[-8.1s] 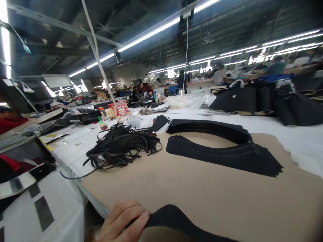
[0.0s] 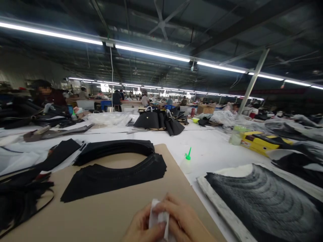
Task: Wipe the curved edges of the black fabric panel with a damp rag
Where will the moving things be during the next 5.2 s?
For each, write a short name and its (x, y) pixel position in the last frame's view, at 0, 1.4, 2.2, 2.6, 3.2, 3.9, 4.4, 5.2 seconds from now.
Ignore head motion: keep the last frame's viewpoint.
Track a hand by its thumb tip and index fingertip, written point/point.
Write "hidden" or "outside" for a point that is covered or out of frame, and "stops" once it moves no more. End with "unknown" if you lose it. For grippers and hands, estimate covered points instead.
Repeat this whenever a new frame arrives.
white rag: (159, 218) outside outside outside outside outside outside outside
translucent squeeze bottle with green nozzle: (186, 165) (167, 191) (159, 199) (159, 200) (159, 207) (161, 199) stops
left hand: (172, 218)/(173, 206) (167, 195)/(177, 187) (160, 203)/(171, 203) (163, 208)/(174, 208) (163, 216)/(165, 196) (127, 241)/(136, 232) outside outside
right hand: (169, 215)/(156, 212) (203, 214)/(198, 215) outside outside outside/(187, 236) outside unknown

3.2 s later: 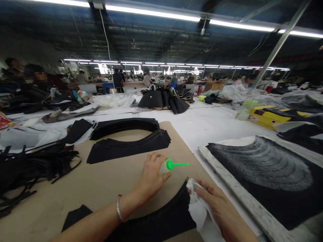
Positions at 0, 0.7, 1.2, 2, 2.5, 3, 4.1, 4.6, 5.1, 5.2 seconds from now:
curved black fabric panel: (144, 229) (144, 229) (139, 234) (99, 238) (107, 230) (106, 225) (111, 227) (121, 226) (140, 232) (139, 232)
white rag: (201, 212) (172, 222) (132, 218) (76, 212) (96, 188) (90, 179) (97, 171) (96, 174) (139, 195) (155, 208)
left hand: (167, 171)/(168, 158) (140, 185)/(146, 180) outside/(108, 237) (72, 241)/(81, 224) (78, 235)/(79, 221) (75, 234)/(73, 224) (77, 236)/(75, 225) outside/(86, 226) (90, 223)/(102, 208) (94, 222)/(105, 215)
right hand: (191, 185)/(186, 182) (164, 209)/(164, 209) unknown

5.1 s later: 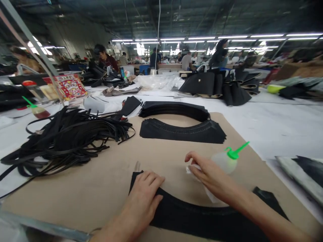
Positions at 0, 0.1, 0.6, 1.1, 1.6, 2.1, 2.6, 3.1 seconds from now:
curved black fabric panel: (202, 222) (198, 220) (198, 187) (204, 207) (210, 209) (212, 207) (210, 207) (208, 207)
white rag: (207, 188) (233, 213) (272, 189) (211, 198) (161, 206) (186, 210) (171, 210) (172, 210)
left hand: (156, 191)/(166, 183) (158, 192)/(167, 190) (163, 180)/(171, 185) (145, 223)/(162, 208) (143, 203)/(148, 206) (142, 201)/(148, 206) (141, 202)/(146, 205) (140, 203)/(145, 204)
right hand: (193, 164)/(186, 162) (207, 179)/(199, 185) (237, 199)/(227, 203) unknown

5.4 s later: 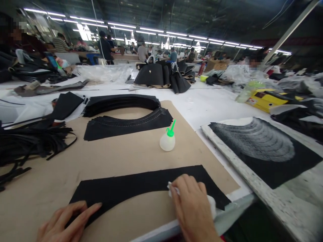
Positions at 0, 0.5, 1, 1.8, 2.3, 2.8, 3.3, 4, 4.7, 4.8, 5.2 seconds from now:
white rag: (174, 190) (217, 197) (240, 225) (227, 205) (241, 205) (228, 206) (237, 200) (237, 198) (243, 191) (222, 196) (248, 202)
right hand: (176, 188)/(176, 193) (213, 194)/(212, 200) (203, 196)/(198, 201) (228, 200)/(227, 205) (232, 197)/(232, 205) (228, 198)/(228, 207) (230, 197)/(229, 203) (229, 193)/(227, 198) (237, 189)/(235, 194) (231, 192)/(227, 198) (245, 185)/(244, 183)

